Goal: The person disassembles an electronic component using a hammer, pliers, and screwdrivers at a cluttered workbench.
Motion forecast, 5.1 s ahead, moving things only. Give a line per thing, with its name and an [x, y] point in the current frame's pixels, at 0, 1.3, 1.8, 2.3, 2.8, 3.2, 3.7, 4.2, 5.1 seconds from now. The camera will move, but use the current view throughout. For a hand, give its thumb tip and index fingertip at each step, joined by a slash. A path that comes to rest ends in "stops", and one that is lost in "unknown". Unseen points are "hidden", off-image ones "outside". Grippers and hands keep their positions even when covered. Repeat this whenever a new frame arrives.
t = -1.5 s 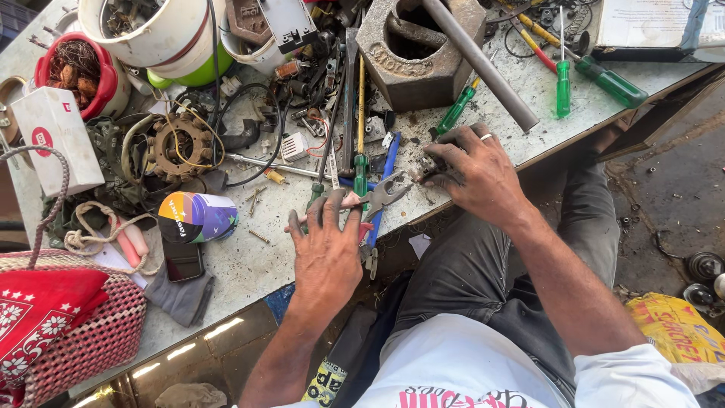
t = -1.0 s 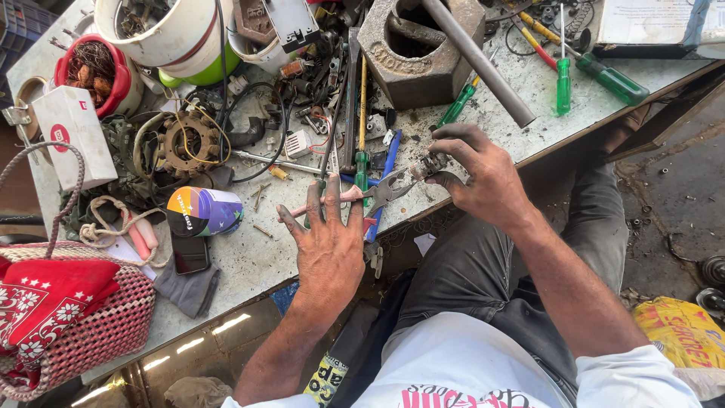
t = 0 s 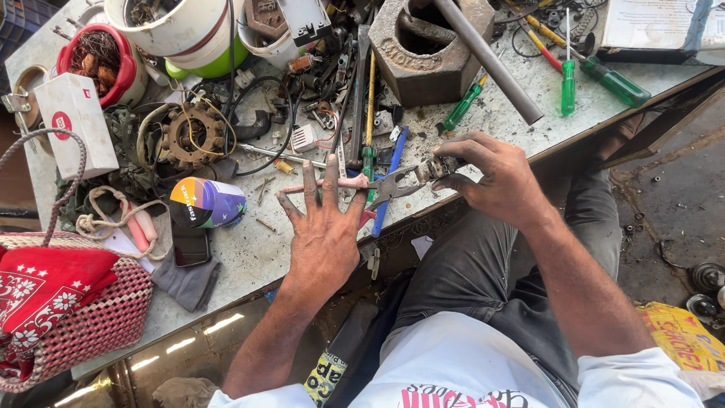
pliers with pink-red handles: [365, 193] [364, 179] [360, 175] [365, 179] [365, 173] [367, 170] [361, 125] [362, 84] [356, 106]
small electronic component with copper coil: [436, 168] [432, 147] [429, 152] [427, 149] [429, 141] [430, 137] [426, 90] [427, 46] [414, 43]
left hand: [342, 229]/[364, 185] [363, 205]/[354, 176] [362, 201]/[355, 174] [364, 206]/[359, 170] [362, 197]/[357, 164] [353, 201]/[359, 175] [358, 149]/[342, 111] [349, 117]/[347, 56] [364, 138]/[350, 78]
right hand: [435, 187]/[437, 153] [428, 161]/[430, 132] [431, 162]/[420, 135] [424, 165]/[421, 134] [428, 150]/[425, 120] [429, 153]/[427, 124] [432, 103]/[423, 74] [434, 58]/[422, 26] [434, 52]/[418, 17]

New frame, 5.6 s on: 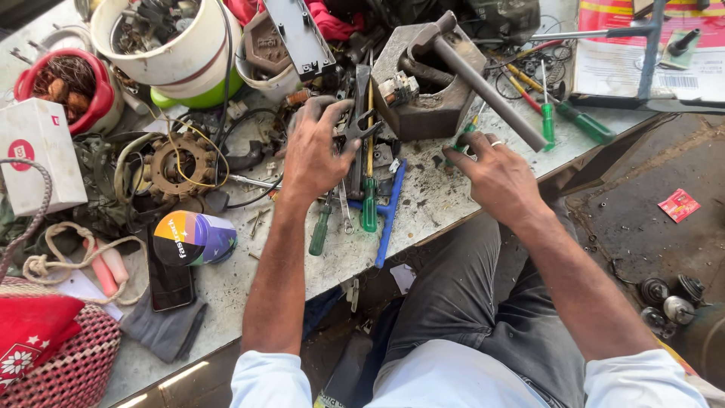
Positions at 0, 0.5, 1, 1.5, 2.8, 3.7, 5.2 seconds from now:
small electronic component with copper coil: [398, 90] [415, 82] [416, 80] [417, 82] [423, 77] [418, 79] [415, 82]
short green screwdriver with yellow collar: [467, 133] [467, 133] [467, 133] [467, 133] [467, 133] [472, 149] [388, 7]
left hand: [358, 145]/[350, 101] [418, 102]/[419, 64] [416, 97]/[416, 64] [400, 97]/[415, 63] [379, 69]/[380, 45] [421, 97]/[418, 62] [409, 96]/[413, 70]
right hand: [483, 164]/[451, 151] [475, 152]/[469, 146] [469, 159]/[443, 154] [349, 241]/[327, 226] [414, 222]/[371, 212] [481, 153]/[468, 141] [393, 37]/outside

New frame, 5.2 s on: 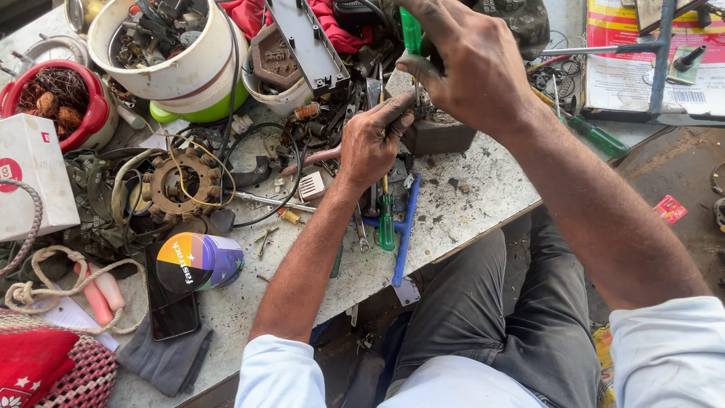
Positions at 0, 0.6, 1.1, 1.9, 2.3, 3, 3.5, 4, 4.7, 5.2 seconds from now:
small electronic component with copper coil: [417, 104] [411, 114] [421, 103] [423, 102] [416, 103] [392, 84] [410, 86] [414, 93] [423, 102] [450, 131]
short green screwdriver with yellow collar: [412, 43] [400, 61] [420, 83] [448, 112] [456, 129] [471, 142] [475, 142] [452, 133] [472, 152] [458, 173]
left hand: [411, 118]/[415, 92] [415, 116]/[417, 98] [414, 114]/[421, 93] [417, 116]/[419, 89] [393, 99]/[403, 77] [388, 101]/[384, 63] [394, 105]/[407, 87] [399, 110]/[412, 90] [423, 129]/[415, 91] [444, 151]/[445, 108]
right hand: [402, 65]/outside [403, 72]/[390, 26] [422, 90]/[433, 59] [454, 106]/[490, 99] [459, 121]/[488, 120] [476, 137]/[513, 130] [478, 143]/[524, 123] [451, 130]/[504, 124] [477, 152]/[510, 146] [452, 170]/[482, 130]

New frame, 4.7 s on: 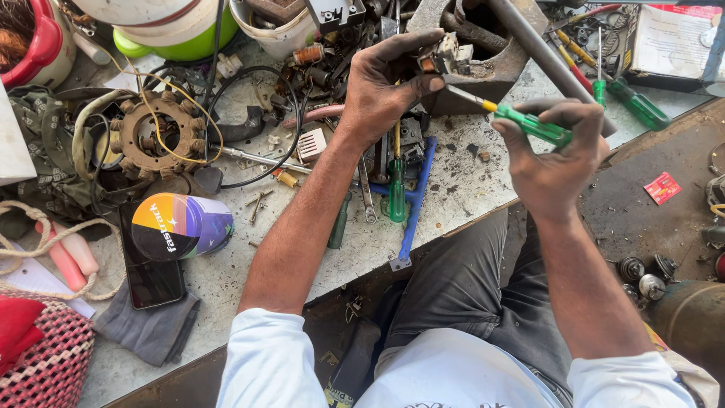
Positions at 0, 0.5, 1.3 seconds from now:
small electronic component with copper coil: [445, 58] [477, 93] [489, 113]
short green screwdriver with yellow collar: [515, 118] [504, 141] [504, 141]
left hand: [442, 90]/[438, 44] [466, 117]/[475, 65] [477, 130]/[488, 81]
right hand: [503, 120]/[542, 116] [474, 139]/[517, 94] [486, 128]/[502, 88]

